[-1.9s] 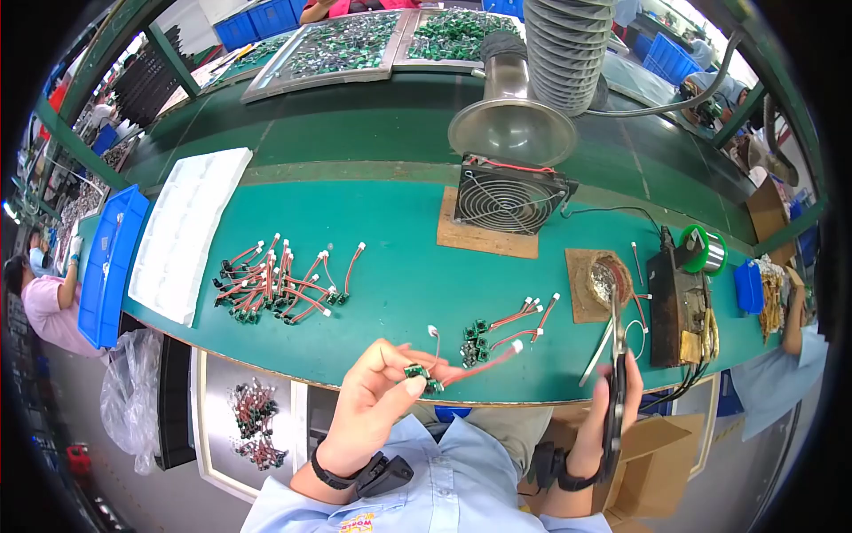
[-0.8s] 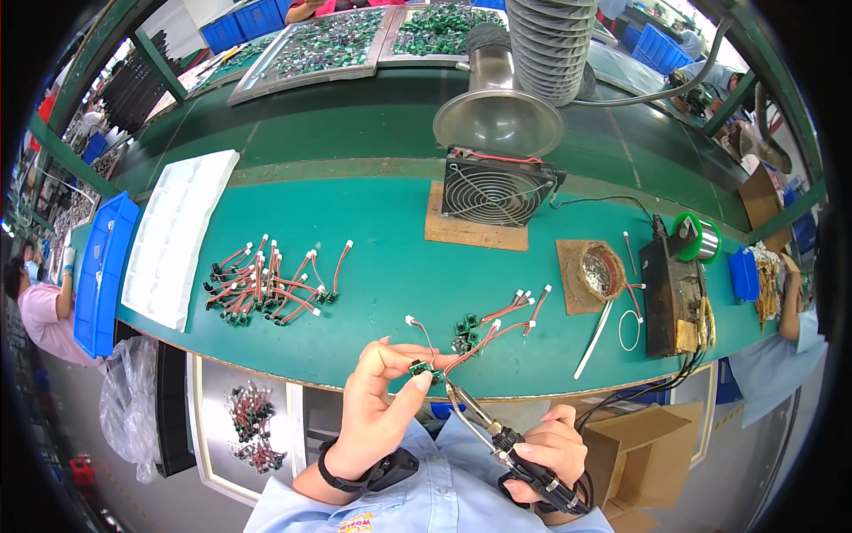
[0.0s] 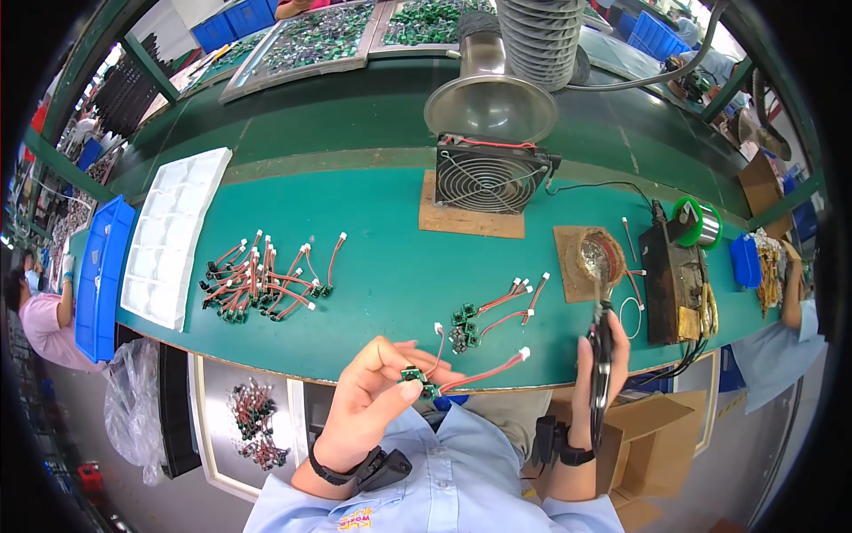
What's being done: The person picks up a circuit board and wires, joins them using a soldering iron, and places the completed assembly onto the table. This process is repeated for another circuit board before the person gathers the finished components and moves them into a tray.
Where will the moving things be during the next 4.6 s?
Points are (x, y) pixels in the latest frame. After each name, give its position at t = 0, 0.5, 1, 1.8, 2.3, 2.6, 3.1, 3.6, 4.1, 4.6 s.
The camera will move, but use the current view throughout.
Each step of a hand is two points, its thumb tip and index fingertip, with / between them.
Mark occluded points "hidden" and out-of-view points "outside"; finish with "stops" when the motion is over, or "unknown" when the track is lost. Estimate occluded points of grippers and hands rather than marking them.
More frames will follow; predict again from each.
black soldering iron with solder feed tube: (600, 346) (598, 349) (511, 317) (509, 318) (501, 369) (499, 376) (555, 364) (567, 349) (538, 352) (524, 351)
small green circuit board with two wires: (419, 381) (430, 396) (293, 314) stops
small green circuit board: (459, 342) (459, 342) (459, 342) (454, 348) (445, 344) (445, 344) (445, 344) (438, 347) (472, 402) (463, 409)
red and black wire with white connector: (505, 318) (505, 318) (505, 318) (499, 338) hidden hidden hidden hidden (544, 399) (551, 394)
left hand: (418, 381)/(406, 373) (429, 407)/(411, 387) (272, 321)/(263, 306) (456, 355)/(448, 332) (466, 405)/(464, 396) (469, 421)/(465, 414) (462, 398)/(449, 383) (435, 355)/(428, 340) (464, 402)/(475, 387) (449, 411)/(464, 392)
right hand: (585, 347)/(616, 323) (576, 350)/(599, 328) (503, 349)/(500, 338) (499, 348)/(498, 332) (487, 416)/(489, 395) (493, 428)/(489, 403) (514, 408)/(537, 385) (519, 395)/(560, 367) (489, 409)/(532, 381) (469, 417)/(518, 385)

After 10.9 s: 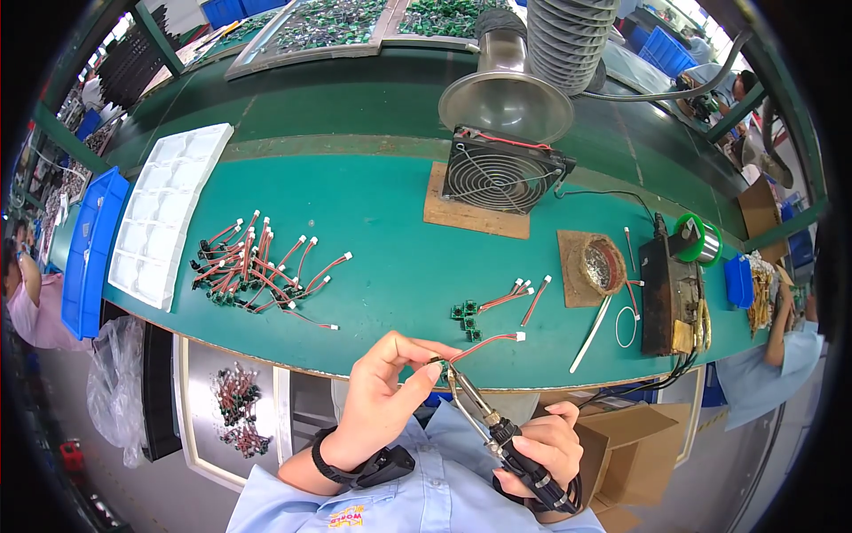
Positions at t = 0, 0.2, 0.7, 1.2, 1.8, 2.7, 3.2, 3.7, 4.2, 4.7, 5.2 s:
black soldering iron with solder feed tube: (505, 437) (505, 437) (503, 440) (503, 441) (597, 337) (579, 337) (542, 346) (534, 348) (527, 355) (509, 345) (504, 348)
small green circuit board: (439, 366) (439, 366) (437, 365) (435, 365) (398, 361) (427, 367) (457, 376) (453, 375) (454, 379) (449, 392) (445, 395)
red and black wire with white connector: (486, 341) (486, 341) (483, 338) (480, 334) (446, 333) (473, 346) (491, 364) (490, 367) (488, 374) (514, 360) (511, 362)
red and black wire with white connector: (535, 300) (535, 300) (535, 300) (535, 300) (535, 300) (529, 366) (483, 389) (477, 393) (476, 395) (470, 411) (471, 416)
right hand: (488, 470)/(511, 440) (489, 467)/(509, 441) (488, 469)/(507, 443) (488, 473)/(510, 445) (574, 346)/(590, 329) (520, 372)/(560, 358) (492, 388)/(527, 371) (484, 396)/(521, 373) (475, 403)/(516, 382) (463, 416)/(504, 381) (459, 424)/(501, 385)

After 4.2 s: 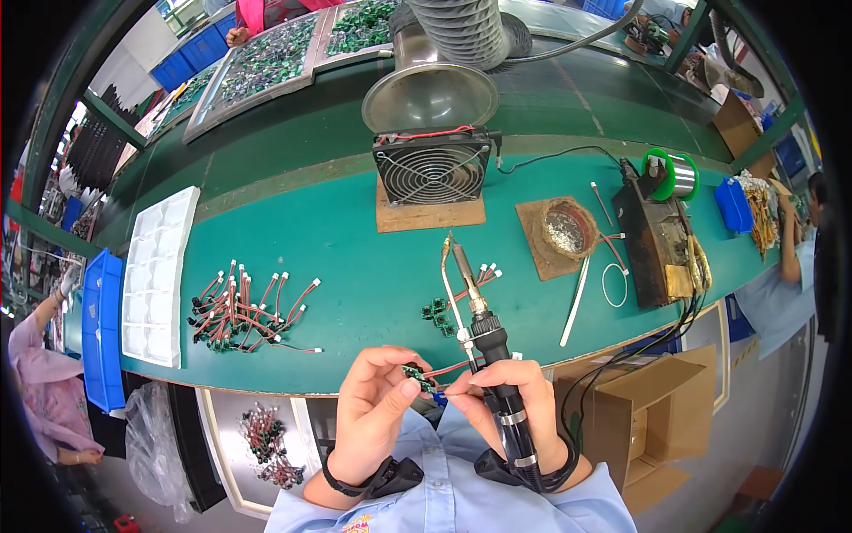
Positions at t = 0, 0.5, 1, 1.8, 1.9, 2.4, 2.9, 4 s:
black soldering iron with solder feed tube: (490, 341) (461, 336) (455, 340) (456, 338) (458, 338) (509, 307) (570, 314) hidden
small green circuit board: (421, 378) (418, 392) (416, 396) (417, 398) (418, 398) (384, 337) hidden hidden
red and black wire with white connector: (454, 368) (479, 349) (478, 351) (477, 348) (480, 348) hidden hidden hidden
red and black wire with white connector: (446, 390) (435, 408) (437, 411) (440, 411) (441, 411) (472, 347) (530, 341) hidden
left hand: (413, 386)/(409, 360) (403, 386)/(419, 373) (402, 392)/(417, 374) (403, 396)/(416, 379) (404, 397)/(416, 379) (389, 344)/(383, 337) (449, 410)/(449, 389) (423, 402)/(428, 392)
right hand: (450, 398)/(481, 371) (432, 414)/(457, 374) (429, 421)/(454, 378) (430, 422)/(457, 375) (433, 422)/(459, 375) (464, 360)/(495, 326) (525, 347)/(557, 330) unknown

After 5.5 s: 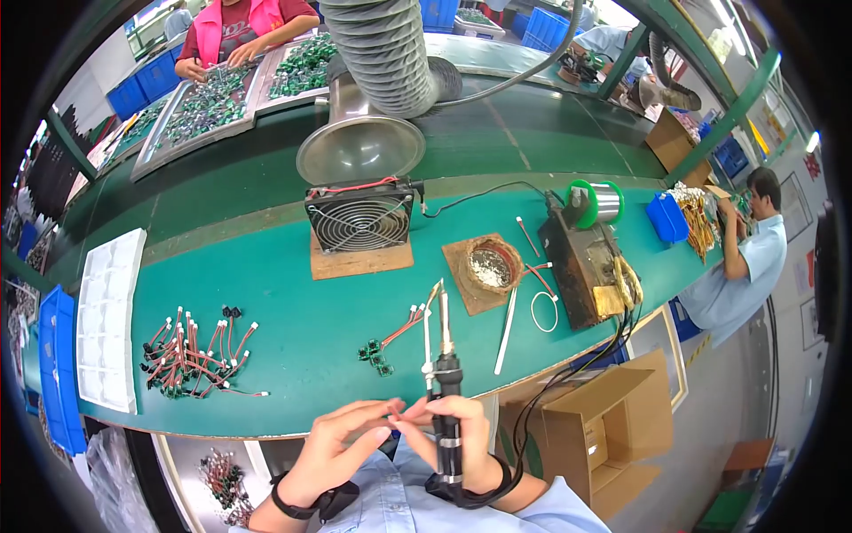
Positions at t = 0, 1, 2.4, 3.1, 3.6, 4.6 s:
black soldering iron with solder feed tube: (449, 384) (494, 387) (489, 455) (501, 455) (501, 454) (497, 449)
left hand: (382, 434)/(392, 408) (381, 418)/(379, 418) (386, 426)/(380, 425) (389, 433)/(387, 433) (389, 434)/(387, 433) (376, 423)/(374, 427)
right hand: (402, 424)/(435, 401) (468, 440)/(491, 395) (493, 484)/(493, 452) (514, 481)/(504, 448) (516, 481)/(503, 449) (498, 474)/(506, 438)

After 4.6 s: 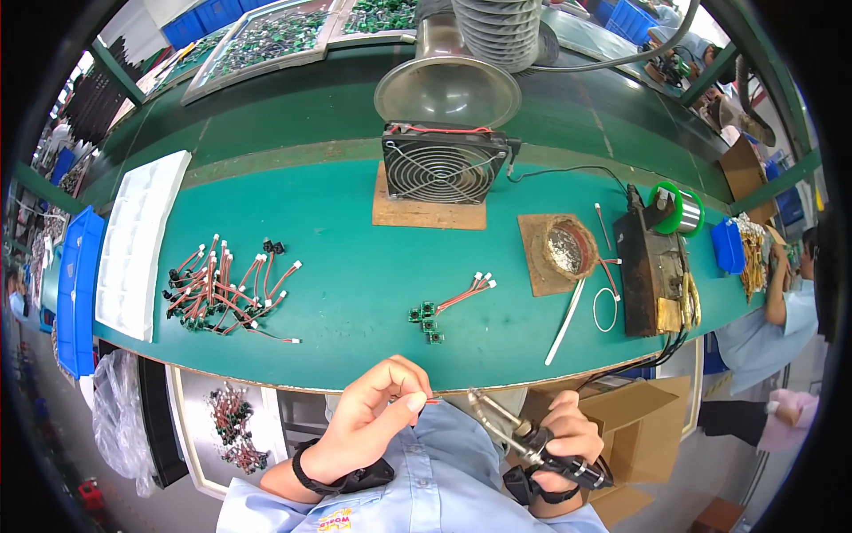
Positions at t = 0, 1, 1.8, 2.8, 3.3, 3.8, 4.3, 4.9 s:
black soldering iron with solder feed tube: (537, 449) (530, 454) (523, 367) (581, 355) (587, 360) (585, 361) (589, 366) (566, 355)
small green circuit board with two wires: (248, 321) (248, 321) (248, 321) (248, 321) (246, 325) (291, 341) (295, 325) hidden
red and black wire with white connector: (430, 401) (438, 404) (465, 402) (531, 390) (552, 379) (544, 377) hidden hidden
left hand: (423, 398)/(419, 401) (429, 402)/(426, 408) (454, 411)/(449, 379) (236, 318)/(233, 305) (248, 327)/(238, 314) (287, 345)/(276, 336) (295, 233)/(272, 232) (234, 248)/(230, 222)
right hand: (529, 476)/(550, 439) (521, 483)/(538, 451) (455, 416)/(509, 381) (553, 374)/(577, 348) (561, 376)/(585, 349) (552, 380)/(582, 351) (546, 392)/(579, 373) (527, 378)/(560, 361)

